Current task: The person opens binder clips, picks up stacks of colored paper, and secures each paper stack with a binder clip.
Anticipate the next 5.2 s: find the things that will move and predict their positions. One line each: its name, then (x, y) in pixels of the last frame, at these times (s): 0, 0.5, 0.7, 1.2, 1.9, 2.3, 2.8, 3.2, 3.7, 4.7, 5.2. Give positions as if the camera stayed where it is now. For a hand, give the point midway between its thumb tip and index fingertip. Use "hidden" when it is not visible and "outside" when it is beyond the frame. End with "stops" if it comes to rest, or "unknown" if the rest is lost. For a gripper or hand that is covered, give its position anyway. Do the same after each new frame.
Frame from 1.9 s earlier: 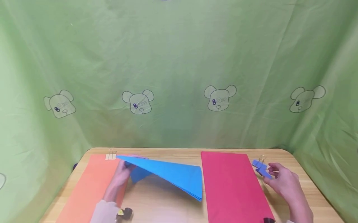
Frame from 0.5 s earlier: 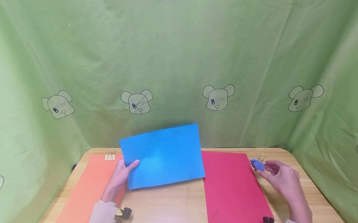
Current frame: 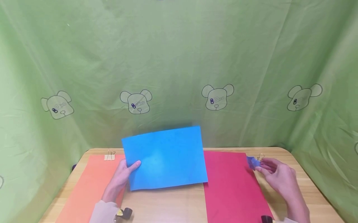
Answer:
blue paper stack: (166, 159) (168, 161) (168, 161) (169, 163) (169, 162) (170, 163) (172, 164) (172, 165) (174, 166) (177, 169) (177, 169)
blue binder clip: (252, 162) (249, 161) (249, 161) (244, 162) (236, 163) (232, 163) (226, 162) (222, 163) (219, 164) (215, 165) (214, 166)
left hand: (150, 160) (152, 161) (152, 161) (153, 161) (153, 161) (154, 161) (156, 162) (156, 162) (157, 162) (160, 163) (160, 164)
right hand: (265, 162) (265, 160) (264, 160) (259, 160) (252, 160) (249, 160) (243, 160) (240, 161) (237, 161) (233, 162) (232, 163)

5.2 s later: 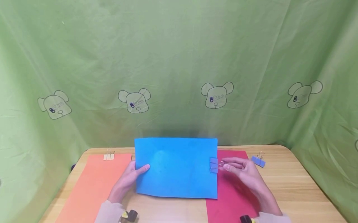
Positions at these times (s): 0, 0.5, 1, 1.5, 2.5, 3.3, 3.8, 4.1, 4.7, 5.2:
blue paper stack: (177, 168) (176, 168) (176, 168) (176, 168) (181, 172) (192, 190) (195, 194) (196, 196) (195, 197) (184, 191)
blue binder clip: (214, 165) (213, 165) (213, 166) (213, 167) (218, 162) (217, 169) (215, 170) (212, 172) (208, 173) (194, 160)
left hand: (159, 163) (159, 163) (159, 163) (158, 163) (157, 169) (169, 179) (181, 187) (184, 186) (185, 178) (173, 169)
right hand: (232, 161) (231, 162) (231, 163) (230, 164) (234, 155) (231, 157) (228, 158) (223, 160) (220, 161) (230, 158)

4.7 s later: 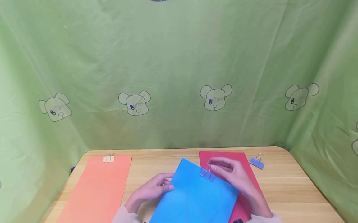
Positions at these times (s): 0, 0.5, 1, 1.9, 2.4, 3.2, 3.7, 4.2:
blue paper stack: (194, 198) (184, 193) (167, 188) (161, 188) (160, 187) (160, 191) stops
blue binder clip: (207, 175) (193, 161) (174, 152) (163, 153) (161, 154) stops
blue binder clip: (257, 164) (257, 164) (257, 164) (257, 164) (256, 163) (258, 170) (263, 172) (273, 172)
left hand: (184, 180) (172, 170) (156, 165) (151, 167) (150, 168) (154, 165) (185, 162) (208, 156)
right hand: (219, 162) (229, 159) (251, 153) (266, 153) (266, 157) (266, 161) (269, 165) (276, 164)

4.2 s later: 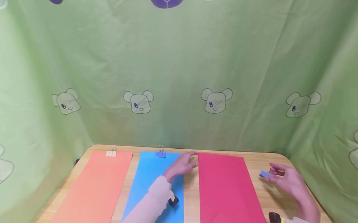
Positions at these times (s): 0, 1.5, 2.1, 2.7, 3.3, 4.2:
red paper stack: (228, 188) (224, 188) (221, 188) (220, 179) (205, 168) (193, 178)
blue binder clip: (266, 175) (265, 175) (265, 174) (267, 164) (258, 163) (259, 164)
left hand: (206, 157) (211, 164) (215, 163) (201, 158) (185, 159) (173, 167)
right hand: (273, 169) (276, 172) (276, 171) (277, 163) (269, 162) (269, 163)

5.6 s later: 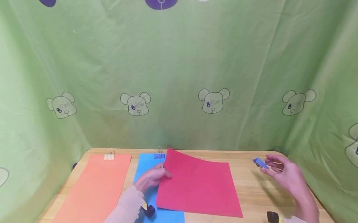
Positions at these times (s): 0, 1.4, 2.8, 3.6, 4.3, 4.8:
red paper stack: (199, 185) (194, 155) (191, 157) (191, 159) (188, 159) (188, 162)
blue binder clip: (261, 164) (258, 164) (256, 164) (258, 165) (250, 160) (245, 160)
left hand: (183, 171) (178, 158) (179, 160) (176, 162) (172, 162) (172, 163)
right hand: (270, 162) (268, 163) (265, 162) (269, 164) (263, 161) (260, 159)

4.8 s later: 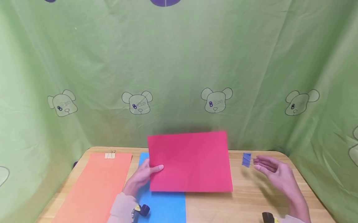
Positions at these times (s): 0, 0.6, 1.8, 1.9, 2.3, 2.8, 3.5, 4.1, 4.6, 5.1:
red paper stack: (190, 162) (190, 164) stops
blue binder clip: (247, 160) (242, 163) (239, 166) (239, 167) (238, 167) (236, 166) (232, 166) (229, 166) stops
right hand: (262, 160) (260, 163) (257, 164) (257, 165) (255, 165) (253, 164) (249, 163) (247, 162) stops

